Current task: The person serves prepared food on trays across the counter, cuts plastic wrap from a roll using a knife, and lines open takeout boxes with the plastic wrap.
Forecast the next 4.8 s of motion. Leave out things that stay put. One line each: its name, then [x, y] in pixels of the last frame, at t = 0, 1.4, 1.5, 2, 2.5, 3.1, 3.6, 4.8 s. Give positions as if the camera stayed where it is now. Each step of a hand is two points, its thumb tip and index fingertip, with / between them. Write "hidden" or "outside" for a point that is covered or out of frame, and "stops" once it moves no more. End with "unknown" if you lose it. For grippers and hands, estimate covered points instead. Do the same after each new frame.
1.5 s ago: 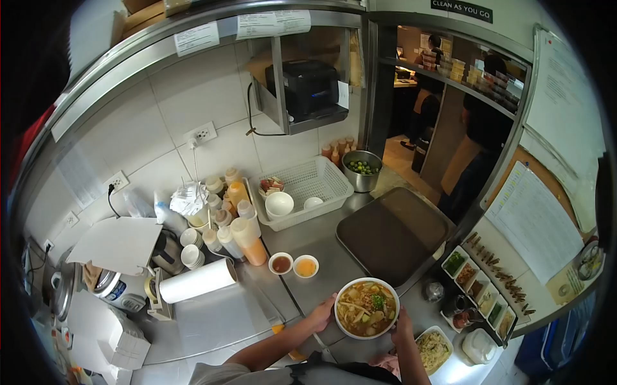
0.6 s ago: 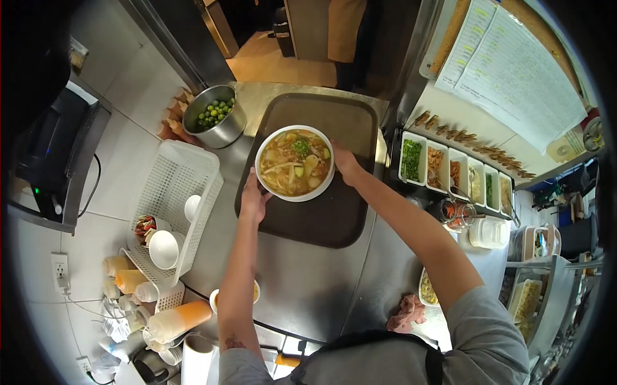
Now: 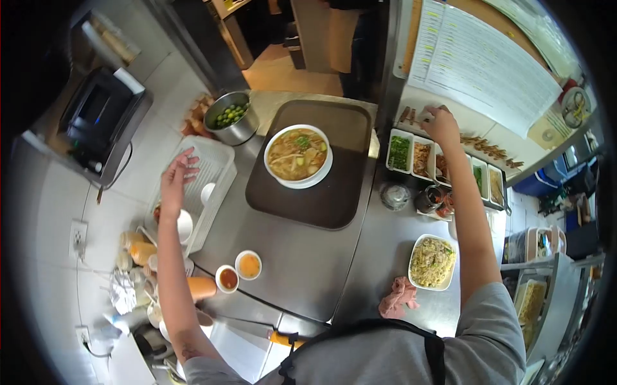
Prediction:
small wooden clothespin: [424, 117] [366, 174] [355, 170] [342, 163] [336, 158] [337, 161] [337, 161] hidden
white paper order slip: hidden hidden hidden hidden [297, 241] [302, 245] [253, 217] hidden
left hand: [183, 158]/[192, 151] [152, 178]/[150, 162] [109, 161]/[104, 155] unknown
right hand: [421, 117]/[424, 106] [385, 172]/[380, 173] [367, 168]/[367, 165] [352, 159]/[353, 155] [337, 152]/[339, 154] [310, 264]/[309, 262] [400, 209]/[409, 187] [343, 369]/[342, 364]

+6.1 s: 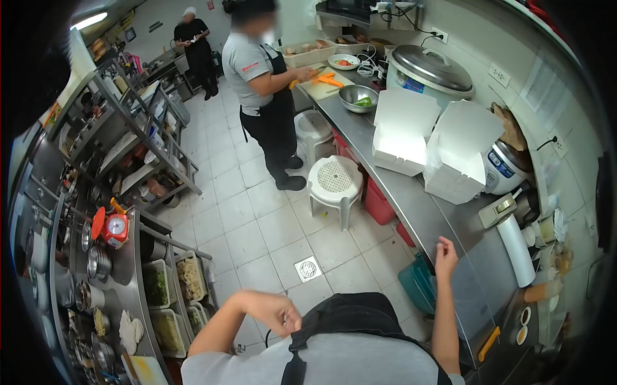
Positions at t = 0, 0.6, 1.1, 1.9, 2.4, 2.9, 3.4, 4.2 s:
left hand: [288, 335]/[292, 336] [290, 337]/[288, 331] [299, 333]/[295, 324] [290, 296]/[288, 298] [309, 283]/[307, 286] [298, 283]/[296, 282] [286, 287]/[292, 284] [335, 264]/[328, 274]
right hand: [440, 243]/[441, 238] [451, 243]/[448, 243] [452, 242]/[447, 244] [453, 242]/[447, 244] [452, 238]/[444, 244] [457, 233]/[448, 240] [463, 228]/[454, 234] [466, 227]/[457, 233]

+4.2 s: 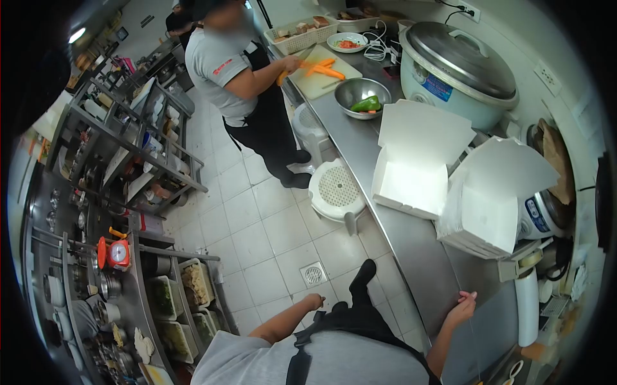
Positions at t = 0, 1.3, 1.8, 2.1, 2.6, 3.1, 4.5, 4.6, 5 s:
left hand: [328, 297]/[322, 305] [363, 267]/[361, 265] [357, 282]/[360, 280] [360, 280]/[359, 278] [358, 279]/[355, 277] [382, 290]/[377, 289] [358, 278]/[353, 281] [356, 278]/[357, 278] [326, 273]/[323, 275]
right hand: [475, 292]/[464, 293] [493, 263]/[486, 266] [494, 262]/[489, 264] [494, 264]/[488, 266] [493, 261]/[488, 263] [493, 259]/[488, 261] [487, 275]/[484, 267] [486, 278]/[482, 270] [483, 278]/[471, 275]

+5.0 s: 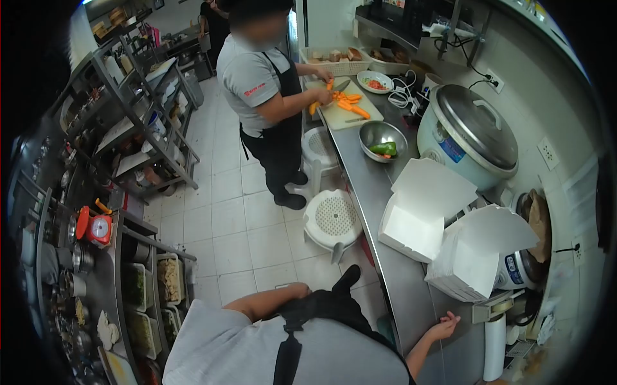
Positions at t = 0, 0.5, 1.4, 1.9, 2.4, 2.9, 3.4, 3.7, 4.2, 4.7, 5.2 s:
sheet of clear plastic wrap: [459, 359] [459, 359] [459, 359] [459, 359] [459, 359] [459, 359] [459, 359] [459, 359] [459, 359] [459, 359] [445, 370]
left hand: [313, 296]/[308, 297] [388, 286]/[402, 278] unknown
right hand: [460, 317]/[449, 314] [452, 313]/[453, 308] outside unknown

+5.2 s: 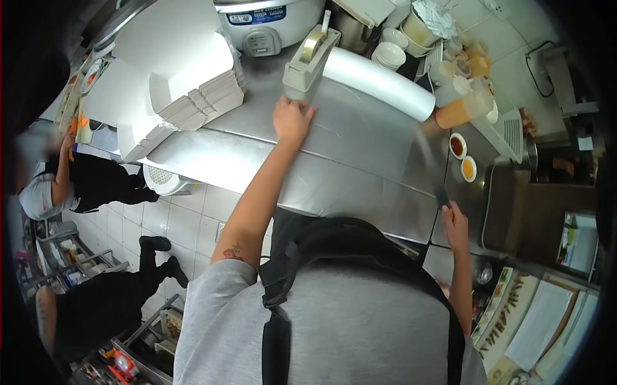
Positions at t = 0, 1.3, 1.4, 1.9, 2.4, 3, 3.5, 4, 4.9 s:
knife with yellow handle: [437, 185] [389, 106] [386, 104] [386, 102] [443, 131] [436, 190] [427, 197] stops
sheet of clear plastic wrap: [355, 154] [346, 147] [347, 146] [349, 146] [350, 151] [370, 168] [345, 177] [257, 114] [190, 82]
left hand: [314, 110]/[304, 106] [323, 112]/[322, 101] [323, 114]/[324, 97] [321, 115]/[320, 91] [321, 116]/[319, 90] [333, 179]/[343, 158] [295, 163]/[301, 135] [169, 118]/[175, 81] [127, 96]/[122, 88]
right hand: [444, 210]/[447, 206] [403, 110]/[403, 107] [401, 110]/[402, 108] [400, 109]/[407, 107] [450, 142]/[453, 138] [435, 214]/[441, 198] [378, 176]/[390, 155] [321, 87]/[316, 72] [231, 40]/[222, 34]

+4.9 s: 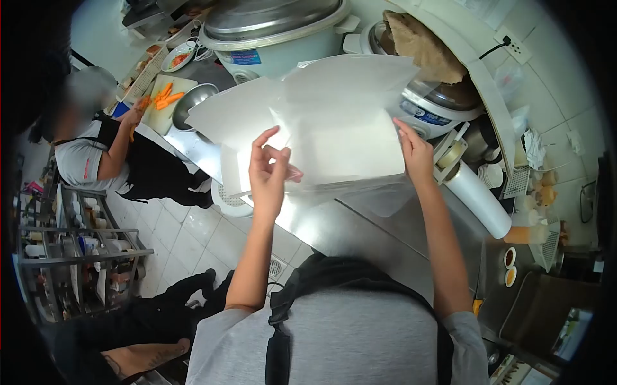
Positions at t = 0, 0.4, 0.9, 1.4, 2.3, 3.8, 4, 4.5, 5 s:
left hand: [288, 151]/[275, 129] [295, 163]/[272, 138] [341, 158]/[345, 140] [338, 149]/[348, 128] [328, 152]/[335, 141] [351, 122]/[357, 102] [349, 121]/[353, 99] [358, 124]/[385, 108] [372, 175]/[382, 174]
right hand: [405, 135]/[398, 122] [399, 130]/[394, 117] [409, 127]/[404, 116] [376, 146]/[362, 129] [373, 153]/[363, 130] [397, 104]/[370, 117] [387, 104]/[377, 111] [397, 111]/[391, 109] [400, 111]/[402, 111]

